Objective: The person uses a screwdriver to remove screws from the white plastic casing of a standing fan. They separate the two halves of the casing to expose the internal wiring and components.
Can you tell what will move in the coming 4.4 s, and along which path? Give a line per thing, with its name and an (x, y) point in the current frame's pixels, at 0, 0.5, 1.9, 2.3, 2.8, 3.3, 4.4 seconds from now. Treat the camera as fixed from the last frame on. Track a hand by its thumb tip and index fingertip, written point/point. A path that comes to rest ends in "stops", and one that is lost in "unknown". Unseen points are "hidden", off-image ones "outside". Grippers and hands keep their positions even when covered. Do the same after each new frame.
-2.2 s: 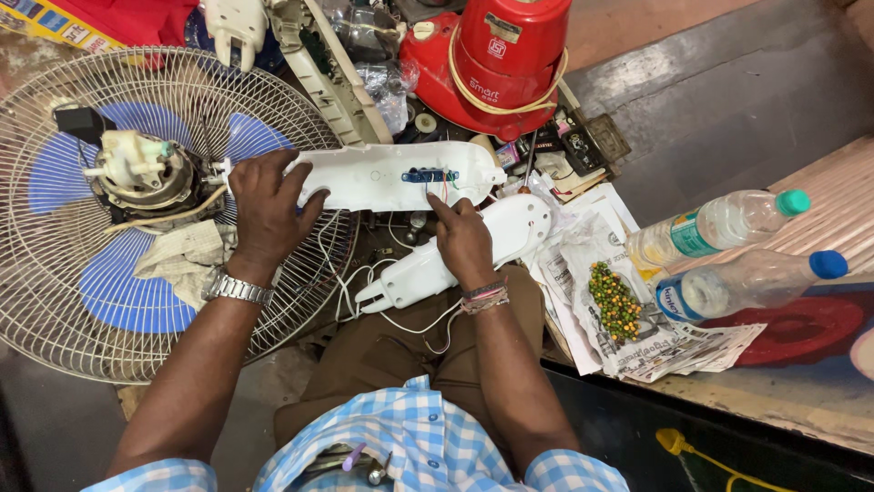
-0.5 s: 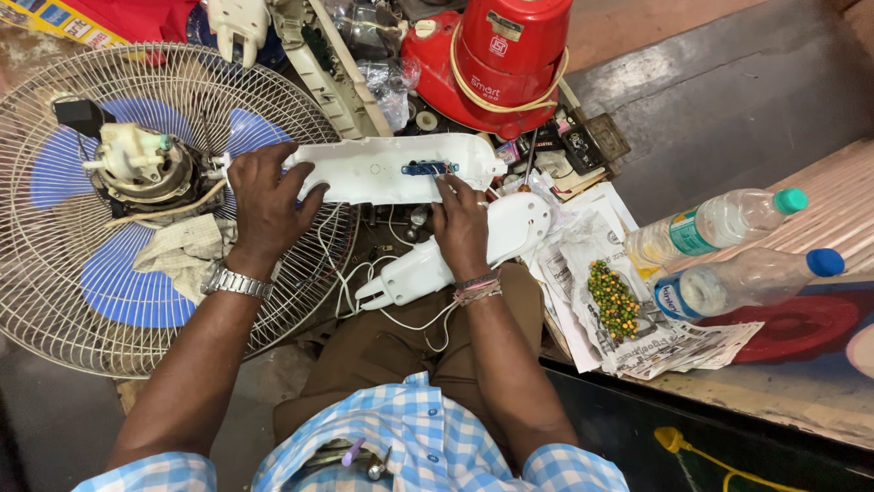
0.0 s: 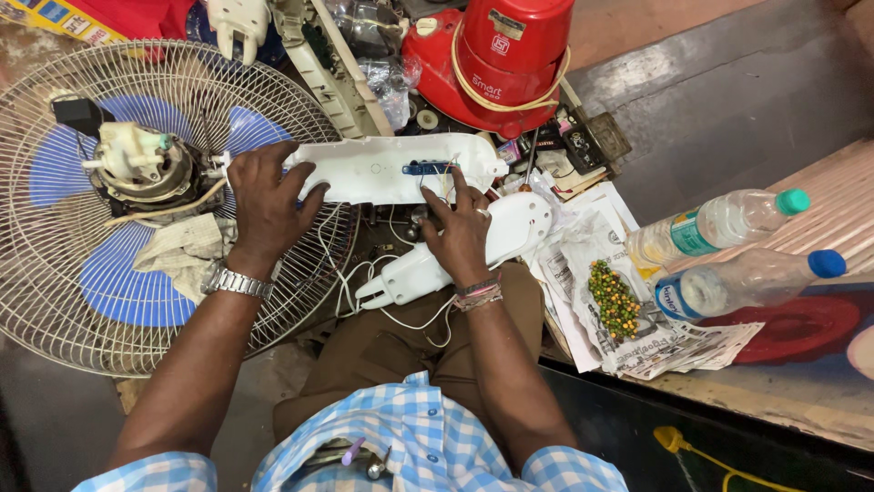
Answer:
white cable with thin coloured wire ends: (444, 195) (453, 223) (431, 221) (438, 217) (450, 221) (457, 220) (451, 209)
right hand: (425, 224)/(425, 193) (476, 198)/(479, 190) (420, 232)/(438, 184) (425, 217)/(455, 183) (461, 193)/(478, 179) (467, 192)/(476, 183) (439, 201)/(452, 191)

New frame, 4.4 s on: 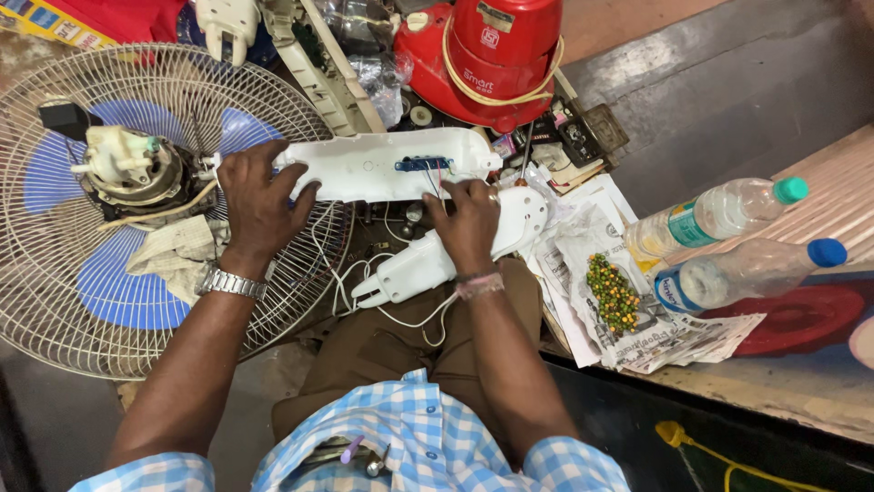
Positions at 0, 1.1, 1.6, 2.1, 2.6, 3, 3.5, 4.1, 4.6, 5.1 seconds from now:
white cable with thin coloured wire ends: (442, 205) (440, 187) (430, 182) (432, 182) (447, 219) stops
left hand: (317, 187)/(303, 170) (334, 206)/(308, 153) (333, 207)/(310, 159) stops
right hand: (430, 197)/(443, 186) (445, 178)/(450, 175) (434, 181)/(436, 175) (436, 180)/(437, 174) (458, 186)/(463, 184) (460, 181)/(463, 167) (469, 174)/(467, 170) (476, 189)/(472, 185) (474, 201)/(471, 196) (507, 182)/(505, 177)

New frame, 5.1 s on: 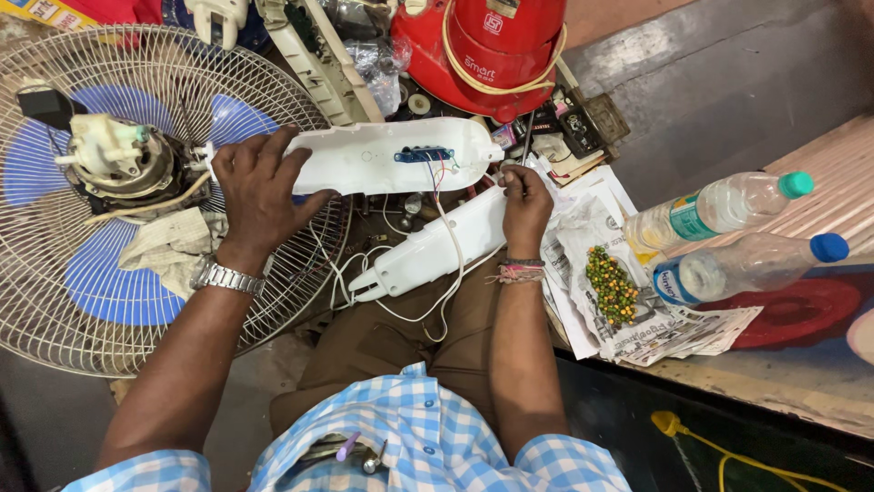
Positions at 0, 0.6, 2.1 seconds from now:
left hand: (330, 197)/(305, 153) (329, 196)/(306, 154) (411, 325)/(418, 301)
right hand: (508, 174)/(506, 169) (483, 177)/(487, 166) (508, 228)/(511, 218)

